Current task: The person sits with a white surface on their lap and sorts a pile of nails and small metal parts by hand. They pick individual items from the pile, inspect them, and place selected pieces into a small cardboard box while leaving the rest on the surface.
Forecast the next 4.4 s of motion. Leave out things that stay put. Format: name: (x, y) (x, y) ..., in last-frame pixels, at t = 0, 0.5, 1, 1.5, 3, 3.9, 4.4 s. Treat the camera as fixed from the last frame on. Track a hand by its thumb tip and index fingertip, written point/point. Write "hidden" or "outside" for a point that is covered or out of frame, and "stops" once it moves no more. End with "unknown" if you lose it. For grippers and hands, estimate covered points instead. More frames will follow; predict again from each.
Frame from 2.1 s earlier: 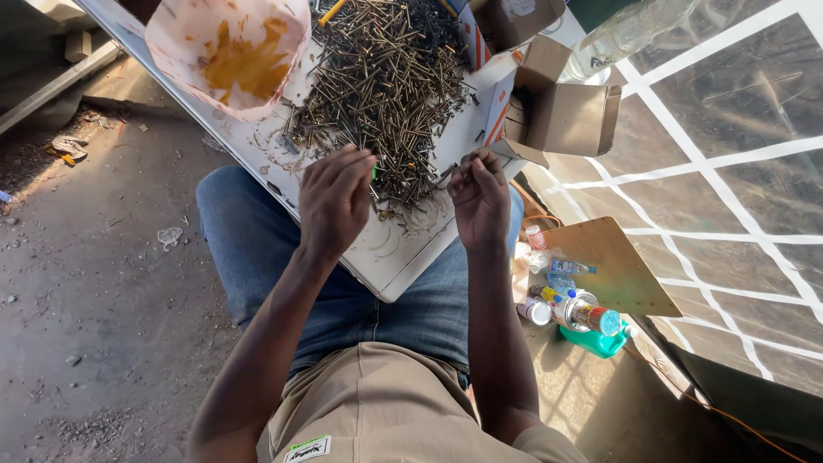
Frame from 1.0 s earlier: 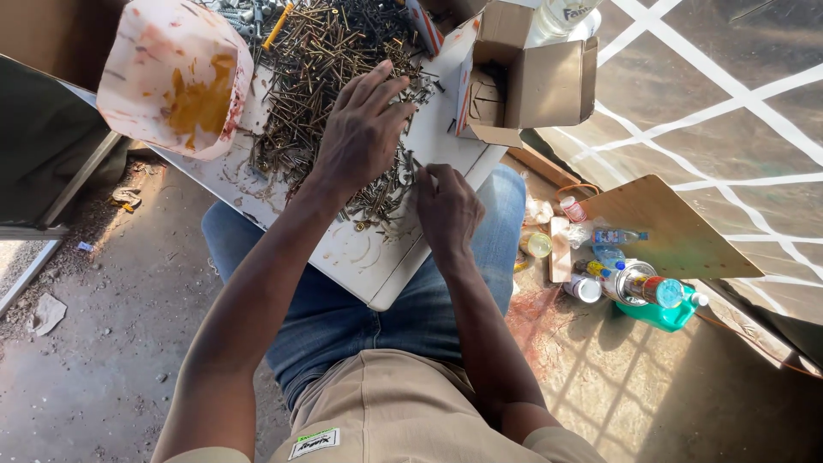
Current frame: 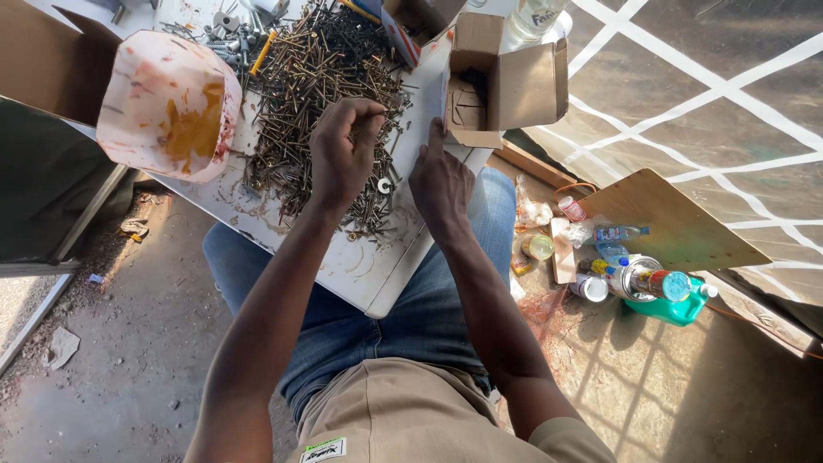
small bunch of dark screws: hidden (336, 249) (312, 272) (276, 282) hidden hidden (291, 250)
left hand: (380, 113)/(382, 107) (331, 229)/(336, 226) (293, 231)/(314, 250) (255, 248)/(274, 265) (258, 248)/(277, 266) (266, 226)/(291, 239) (260, 223)/(288, 226)
right hand: (426, 150)/(435, 125) (423, 155)/(433, 156) (334, 229)/(347, 220) (315, 205)/(316, 198) (288, 200)/(280, 189) (307, 187)/(302, 184) (283, 220)/(281, 214)

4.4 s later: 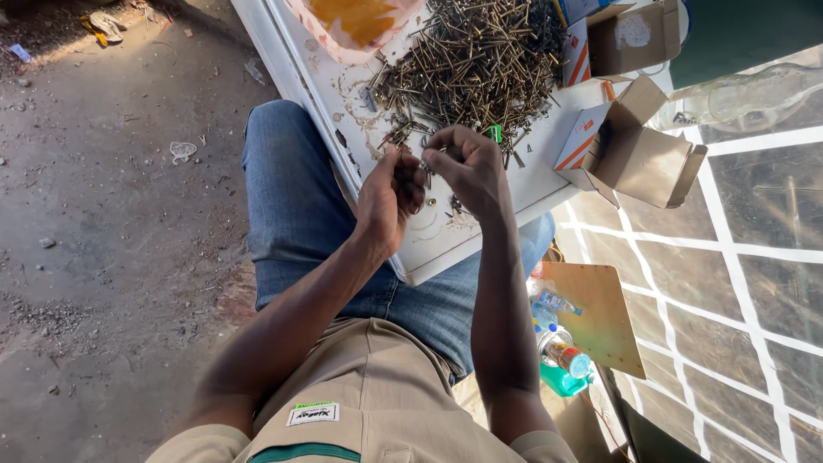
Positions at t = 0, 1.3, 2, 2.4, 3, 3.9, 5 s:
left hand: (392, 145)/(415, 164) (390, 154)/(406, 181) stops
right hand: (424, 157)/(425, 151) (412, 61)/(406, 35) (423, 82)/(413, 71) (429, 103)/(430, 93) (466, 101)/(469, 96) (399, 77)/(393, 73) (460, 158)/(463, 148)

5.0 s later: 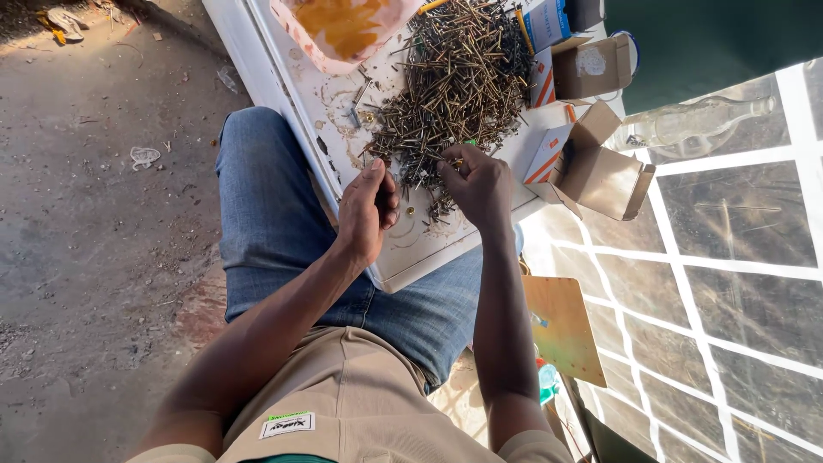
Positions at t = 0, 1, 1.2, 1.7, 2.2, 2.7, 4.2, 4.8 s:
right hand: (442, 168)/(445, 160) (423, 126)/(428, 135) (409, 137)/(412, 135) (419, 142)/(423, 148) (403, 145)/(406, 143) (509, 158)/(498, 166) (436, 165)/(439, 142) (454, 179)/(462, 162)

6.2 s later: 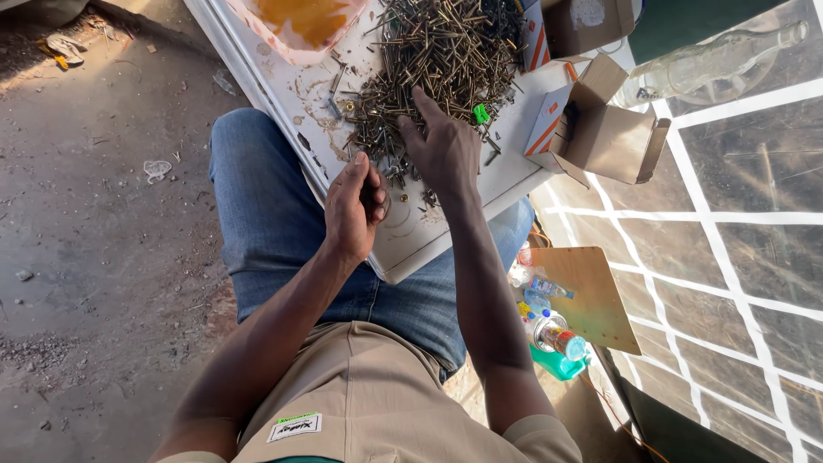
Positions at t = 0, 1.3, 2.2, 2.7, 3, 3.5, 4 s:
small bunch of dark screws: (368, 198) (373, 195) (400, 210) (381, 218) (387, 216) stops
left hand: (359, 157)/(375, 184) (368, 153)/(381, 181) (360, 171)/(420, 161) (369, 172)/(398, 192) (384, 178)/(402, 202) (388, 179)/(401, 206) (386, 177)/(405, 201)
right hand: (407, 114)/(415, 96) (474, 150)/(478, 141) (505, 208)/(475, 197) (455, 215)/(434, 228) (477, 200)/(469, 210) (656, 94)/(649, 98) (621, 113)/(608, 107)

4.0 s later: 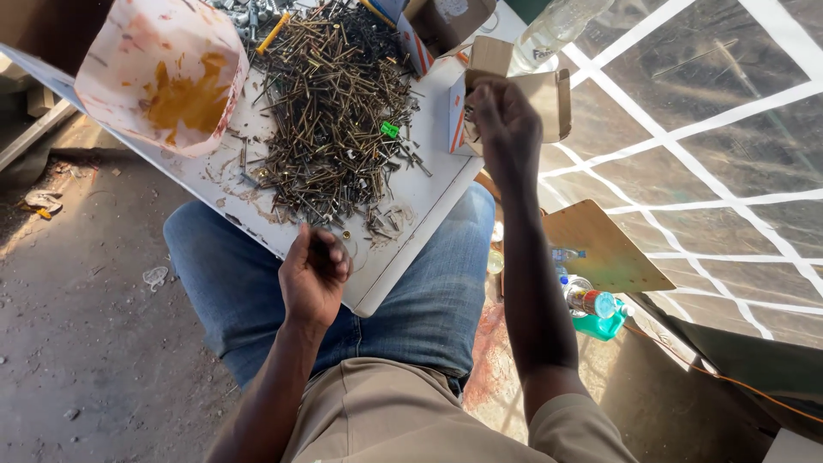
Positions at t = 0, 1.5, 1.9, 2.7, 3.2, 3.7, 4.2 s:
left hand: (304, 227)/(329, 242) (293, 229)/(333, 208) (292, 231)/(334, 209) (307, 238)/(336, 217) (319, 230)/(344, 226) (319, 237)/(342, 238) (325, 235)/(342, 232)
right hand: (483, 91)/(473, 89) (327, 254)/(323, 243) (329, 256)/(326, 247) (434, 61)/(432, 54) (385, 169)/(389, 158) (376, 185)/(378, 179) (385, 177)/(392, 161)

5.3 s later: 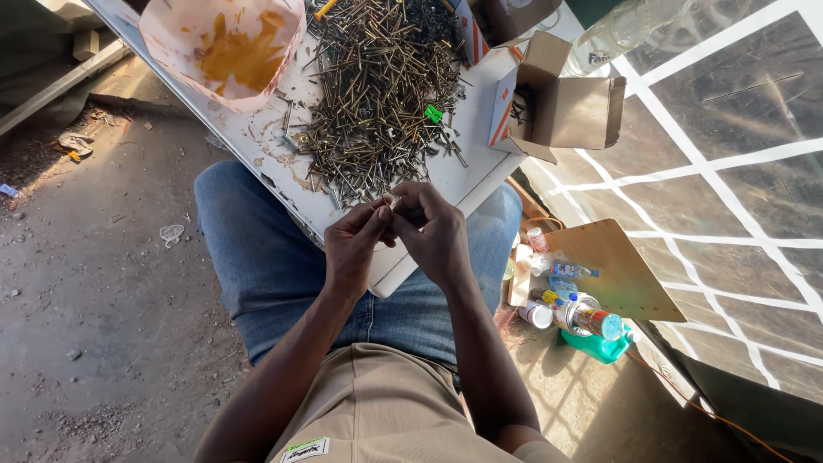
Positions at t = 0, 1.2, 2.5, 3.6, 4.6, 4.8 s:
small bunch of brass nails: (386, 208) (366, 227) (360, 224) (368, 224) (377, 235) (370, 224)
left hand: (387, 210)/(387, 199) (361, 207)/(367, 208) (342, 173)/(361, 206) (354, 179)/(378, 199) (375, 201)/(400, 185) (355, 188)/(388, 174)
right hand: (384, 217)/(388, 193) (417, 179)/(423, 179) (403, 115)/(408, 115) (353, 217)/(346, 203) (374, 215)/(379, 211) (377, 210)/(385, 210)

